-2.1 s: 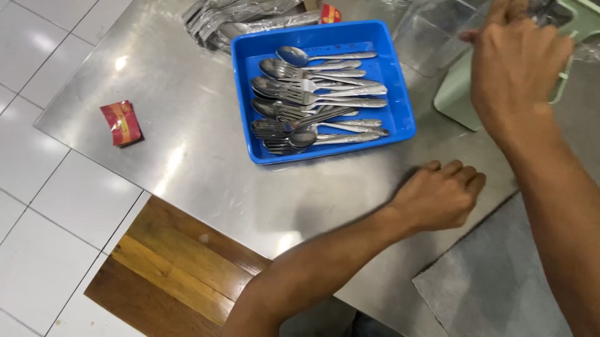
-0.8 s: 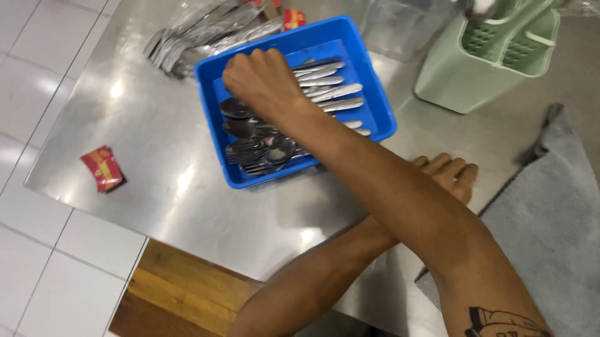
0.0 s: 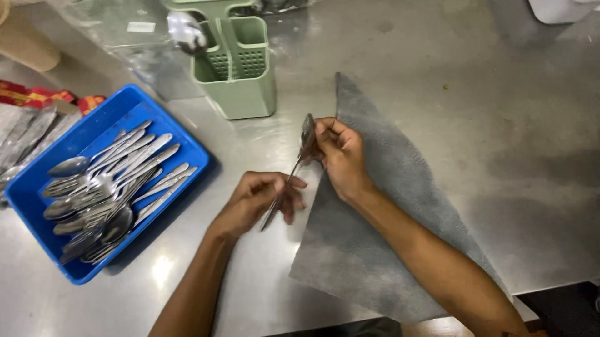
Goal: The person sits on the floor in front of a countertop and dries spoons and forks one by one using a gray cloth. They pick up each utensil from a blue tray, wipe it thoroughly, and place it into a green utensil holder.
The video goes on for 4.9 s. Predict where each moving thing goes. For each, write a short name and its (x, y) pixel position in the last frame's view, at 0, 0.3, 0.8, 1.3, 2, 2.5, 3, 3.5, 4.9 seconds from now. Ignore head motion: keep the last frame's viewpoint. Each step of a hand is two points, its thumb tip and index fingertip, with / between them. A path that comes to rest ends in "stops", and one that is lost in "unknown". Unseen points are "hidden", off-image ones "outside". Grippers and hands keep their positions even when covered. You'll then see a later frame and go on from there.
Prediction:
metal spoon: (293, 170) (286, 158) (272, 158) (352, 248) (361, 252) (343, 223) (345, 232) (348, 237) (348, 257)
gray cloth: (380, 225) (380, 225) (380, 225) (368, 209) (367, 197) (379, 200) (373, 196) (371, 186) (378, 200)
left hand: (285, 182)/(305, 184) (275, 175)/(291, 179) (269, 169)/(283, 167) (331, 238)/(333, 232) (337, 241)/(338, 232) (326, 235)/(324, 222) (362, 262)/(326, 224) (333, 257)/(326, 259) (345, 264)/(320, 289)
right hand: (315, 123)/(309, 131) (327, 117)/(323, 128) (353, 100)/(359, 97) (365, 97)/(372, 94) (357, 83)/(365, 74) (373, 59)/(378, 75) (355, 68)/(367, 69) (357, 65)/(371, 64) (338, 75)/(350, 75)

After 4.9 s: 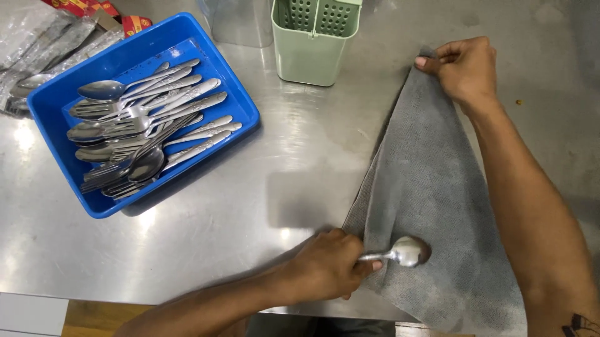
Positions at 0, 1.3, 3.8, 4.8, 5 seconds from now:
metal spoon: (384, 256) (370, 254) hidden (335, 134) (337, 135)
gray cloth: (436, 206) (435, 212) (412, 191) (408, 214) (412, 219)
left hand: (383, 262)/(350, 281) (363, 260)/(339, 257) unknown
right hand: (412, 62)/(426, 65) (485, 256)/(502, 253) (433, 55)/(442, 46) (420, 81)/(433, 71) (419, 82)/(437, 79)

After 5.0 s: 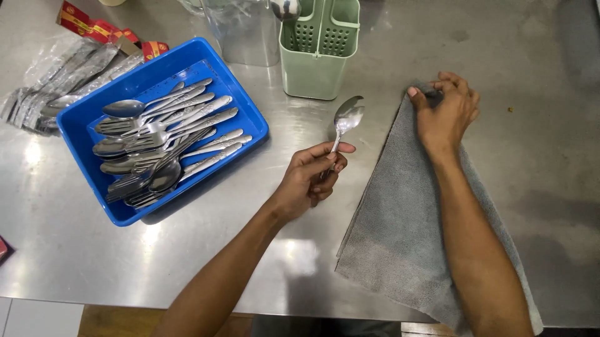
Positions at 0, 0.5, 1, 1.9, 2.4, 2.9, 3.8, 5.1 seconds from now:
gray cloth: (412, 220) (411, 248) (420, 257) (417, 220) (424, 228) (416, 256) (410, 235) (419, 243)
left hand: (334, 157)/(352, 149) (330, 152)/(346, 144) (329, 149)/(343, 144) (335, 149)/(344, 153) (334, 156)/(341, 160) (329, 152)/(334, 154) (337, 158)/(343, 161) (331, 159)/(340, 155)
right hand: (413, 90)/(430, 87) (396, 119)/(408, 116) (369, 122)/(373, 118) (376, 138)/(381, 128) (372, 122)/(379, 120) (364, 131)/(366, 118) (379, 121)/(382, 112) (364, 133)/(359, 131)

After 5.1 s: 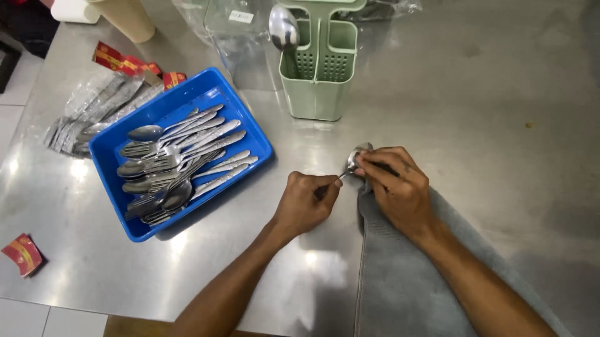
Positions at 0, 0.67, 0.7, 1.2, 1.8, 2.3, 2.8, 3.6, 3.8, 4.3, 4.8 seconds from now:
gray cloth: (422, 276) (419, 276) (420, 274) (423, 283) (426, 282) (426, 282) (422, 283) (426, 282) (429, 279) stops
left hand: (334, 182)/(344, 179) (336, 186)/(345, 182) (336, 186)/(344, 181) (340, 183)/(345, 183) (345, 178)/(346, 187) (346, 182)/(348, 188) (344, 182)/(345, 182) (342, 181)/(342, 180) (343, 180)/(343, 181) stops
right hand: (363, 159)/(357, 158) (369, 163)/(356, 169) (369, 160)/(357, 165) (371, 154)/(362, 158) (368, 166)/(363, 171) (373, 156)/(369, 160) (362, 169)/(359, 173) (355, 172)/(348, 175) (361, 168)/(350, 168) (372, 165)/(358, 159) (357, 170)/(357, 150)

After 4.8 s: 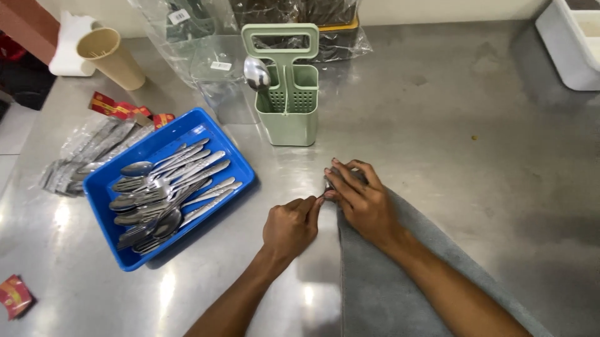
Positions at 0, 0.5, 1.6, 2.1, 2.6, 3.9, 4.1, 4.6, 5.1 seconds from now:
gray cloth: (398, 281) (392, 274) (396, 278) (406, 293) (395, 283) stops
right hand: (327, 189)/(324, 172) (338, 181)/(328, 185) (340, 183)/(323, 186) (339, 183)/(327, 182) (348, 179)/(333, 178) (341, 181)/(333, 180) (348, 176)/(342, 173) (339, 181)/(335, 182) (337, 179)/(336, 181)

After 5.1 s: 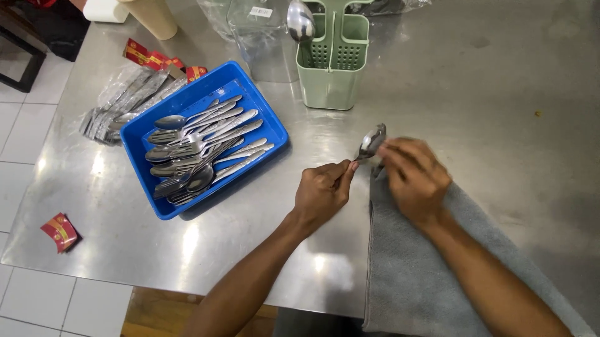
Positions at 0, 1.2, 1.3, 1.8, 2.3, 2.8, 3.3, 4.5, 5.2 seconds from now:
gray cloth: (431, 262) (432, 264) (436, 261) (435, 260) (430, 249) (433, 267) (436, 264) (439, 266) (433, 265)
right hand: (379, 147)/(378, 149) (382, 145)/(384, 144) (394, 134)/(397, 134) (384, 144)/(382, 141) (374, 158)/(370, 156) (382, 147)/(377, 146) (387, 138)/(384, 138) (372, 155)/(369, 140) (382, 150)/(379, 154)

